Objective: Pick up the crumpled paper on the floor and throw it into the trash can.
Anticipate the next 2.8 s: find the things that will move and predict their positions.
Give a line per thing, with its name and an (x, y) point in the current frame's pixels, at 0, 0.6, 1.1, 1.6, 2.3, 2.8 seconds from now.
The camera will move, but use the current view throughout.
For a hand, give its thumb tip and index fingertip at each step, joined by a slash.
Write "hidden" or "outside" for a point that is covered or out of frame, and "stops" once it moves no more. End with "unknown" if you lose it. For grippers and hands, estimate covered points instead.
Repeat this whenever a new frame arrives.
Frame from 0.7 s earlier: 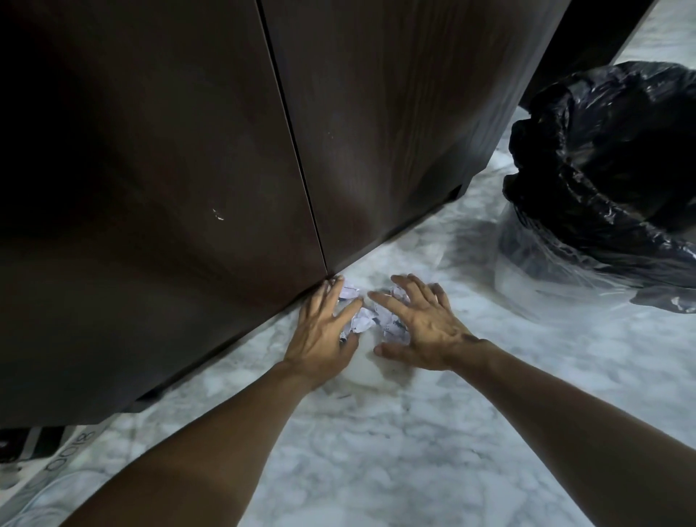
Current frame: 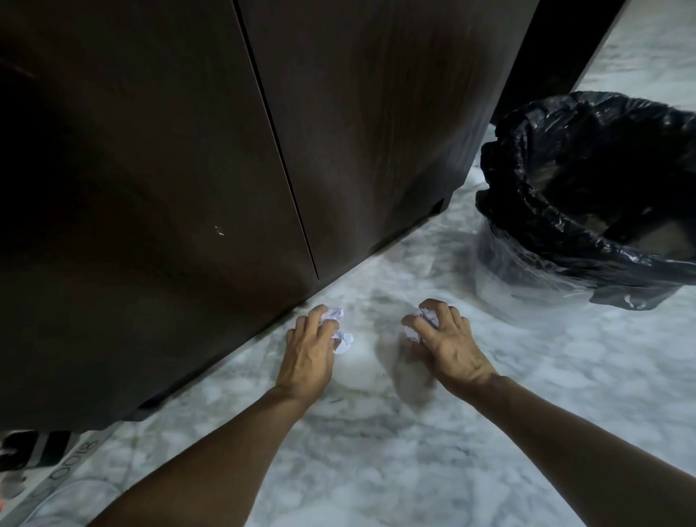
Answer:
crumpled white paper: (336, 329) (372, 327) (544, 154) (584, 230) hidden hidden
crumpled white paper: (421, 324) (442, 315) (645, 156) (652, 221) hidden hidden
left hand: (329, 345)/(337, 335) (361, 330)/(370, 321) (502, 159)/(528, 140) (613, 201)/(609, 128) (616, 220)/(532, 154) (550, 225)/(503, 160)
right hand: (413, 341)/(405, 323) (420, 332)/(418, 311) (611, 158)/(627, 117) (687, 150)/(687, 131) (671, 241)/outside (624, 215)/(693, 173)

